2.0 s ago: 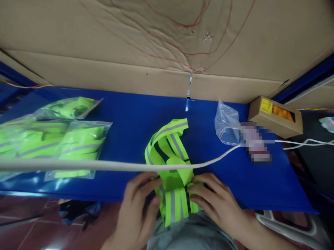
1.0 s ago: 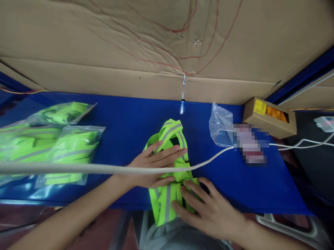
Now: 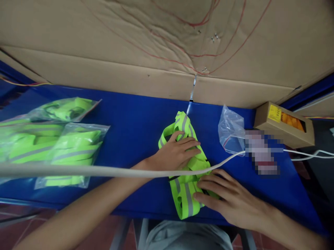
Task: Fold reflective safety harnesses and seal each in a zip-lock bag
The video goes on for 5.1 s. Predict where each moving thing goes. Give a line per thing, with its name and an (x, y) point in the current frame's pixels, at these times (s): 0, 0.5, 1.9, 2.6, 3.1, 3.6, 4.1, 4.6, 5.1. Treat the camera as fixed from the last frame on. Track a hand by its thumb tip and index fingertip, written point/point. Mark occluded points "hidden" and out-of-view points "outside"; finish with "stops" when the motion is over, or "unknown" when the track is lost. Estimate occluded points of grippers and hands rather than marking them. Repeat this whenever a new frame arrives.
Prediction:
neon yellow reflective harness: (188, 167) (183, 157) (186, 163) (185, 165) (190, 158) (203, 167) (206, 166) (202, 160) (203, 160)
left hand: (192, 155)/(201, 154) (196, 158)/(201, 153) (198, 150)/(204, 147) (195, 147)/(201, 143) (188, 157)/(190, 134) (193, 170)/(205, 160) (202, 175)/(201, 159) (193, 160)/(198, 148) (199, 168)/(197, 149)
right hand: (209, 198)/(194, 198) (196, 172)/(184, 169) (187, 174)/(184, 168) (184, 181)/(187, 172) (184, 151)/(186, 137) (205, 157)/(197, 147) (205, 173)/(201, 156) (197, 175)/(198, 142) (200, 170)/(200, 148)

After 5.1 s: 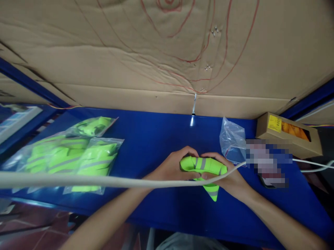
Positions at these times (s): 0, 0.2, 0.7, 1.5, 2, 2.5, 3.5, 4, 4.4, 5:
neon yellow reflective harness: (205, 170) (205, 171) (206, 174) (255, 176) (230, 160) (227, 147) (227, 152) (223, 153) (225, 150) (210, 154)
clear zip-lock bag: (232, 140) (232, 140) (232, 140) (223, 126) (192, 125) (185, 132) (189, 129) (197, 138) (182, 130) (188, 140)
left hand: (201, 178)/(198, 159) (201, 175)/(198, 158) (207, 174)/(205, 155) (228, 147)/(225, 147) (210, 151)/(206, 148) (212, 154)/(208, 147) (211, 146)/(198, 137) (220, 156)/(213, 139) (216, 153)/(217, 139) (229, 165)/(223, 151)
right hand: (202, 180)/(202, 159) (200, 184)/(202, 158) (205, 180)/(206, 163) (260, 176)/(253, 167) (233, 158)/(232, 152) (232, 148)/(228, 142) (234, 154)/(231, 144) (230, 154)/(227, 147) (232, 150)/(228, 146) (218, 157)/(223, 146)

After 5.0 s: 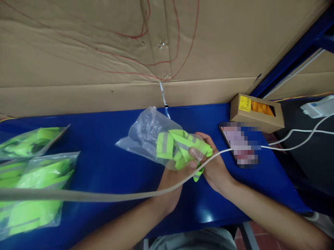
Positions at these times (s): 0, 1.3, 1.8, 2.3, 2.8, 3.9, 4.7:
neon yellow reflective harness: (182, 149) (159, 140) (155, 128) (176, 135) (179, 146) (179, 185) (177, 186)
clear zip-lock bag: (156, 138) (155, 140) (154, 128) (175, 136) (180, 155) (179, 182) (177, 183)
left hand: (198, 159)/(195, 143) (192, 154)/(190, 143) (185, 150)/(186, 143) (182, 144)/(194, 162) (180, 171)/(189, 156) (176, 154)/(173, 157) (175, 153)/(175, 156)
right hand: (188, 152)/(196, 137) (182, 161)/(186, 157) (191, 148)/(194, 145) (197, 138)/(200, 147) (203, 157)/(200, 156) (196, 151)/(197, 154) (195, 152)/(195, 154)

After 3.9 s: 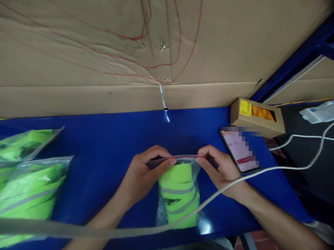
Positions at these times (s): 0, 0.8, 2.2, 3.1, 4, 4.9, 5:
neon yellow reflective harness: (178, 194) (176, 196) (187, 202) (191, 207) (194, 209) (196, 212) (195, 211)
clear zip-lock bag: (178, 191) (176, 193) (186, 199) (189, 204) (192, 206) (194, 209) (193, 209)
left hand: (175, 161)/(172, 163) (175, 159)/(174, 163) (180, 166)/(179, 163) (183, 167)/(182, 168) (183, 166)/(183, 171) (186, 168)/(186, 171) (187, 168)/(187, 168)
right hand: (196, 158)/(198, 161) (195, 158)/(195, 160) (191, 166)/(195, 170) (191, 168)/(191, 171) (193, 168)/(193, 169) (191, 169)/(190, 172) (191, 168)/(189, 170)

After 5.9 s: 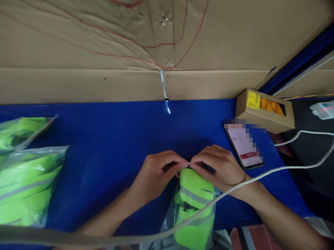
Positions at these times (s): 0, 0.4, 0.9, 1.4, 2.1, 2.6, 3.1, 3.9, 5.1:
neon yellow reflective harness: (195, 208) (193, 209) (194, 209) (194, 209) (196, 210) (194, 209) (192, 210) (179, 190) (156, 154)
clear zip-lock bag: (192, 206) (190, 207) (192, 207) (192, 207) (194, 208) (191, 207) (189, 208) (178, 188) (155, 158)
left hand: (187, 164)/(189, 167) (187, 164)/(189, 166) (187, 164)/(188, 165) (188, 166)/(189, 168) (189, 170)/(188, 173) (190, 167)/(191, 169) (189, 165)/(191, 168) (181, 158)/(183, 159) (155, 194)/(155, 167)
right hand: (192, 164)/(191, 166) (194, 164)/(193, 168) (194, 163)/(194, 166) (195, 164)/(193, 168) (195, 168)/(194, 171) (196, 166)/(194, 168) (194, 167)/(192, 170) (196, 159)/(196, 160) (181, 183)/(170, 176)

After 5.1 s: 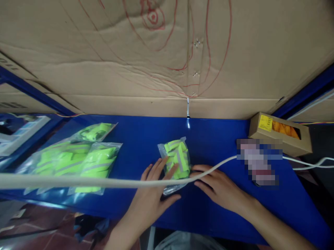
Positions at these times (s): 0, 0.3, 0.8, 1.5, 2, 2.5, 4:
neon yellow reflective harness: (176, 160) (147, 144) (122, 128) stops
clear zip-lock bag: (175, 163) (147, 146) (123, 130) stops
left hand: (174, 191)/(177, 167) (139, 159)/(138, 147) (126, 138)/(119, 138) (215, 154)/(220, 144) (212, 159)/(218, 150) (186, 134)/(181, 149) (112, 178)/(106, 168)
right hand: (196, 184)/(188, 177) (192, 192)/(182, 177) (190, 192)/(184, 177) (204, 160)/(203, 143) (205, 161)/(199, 151) (207, 171)/(220, 181) (194, 186)/(194, 189)

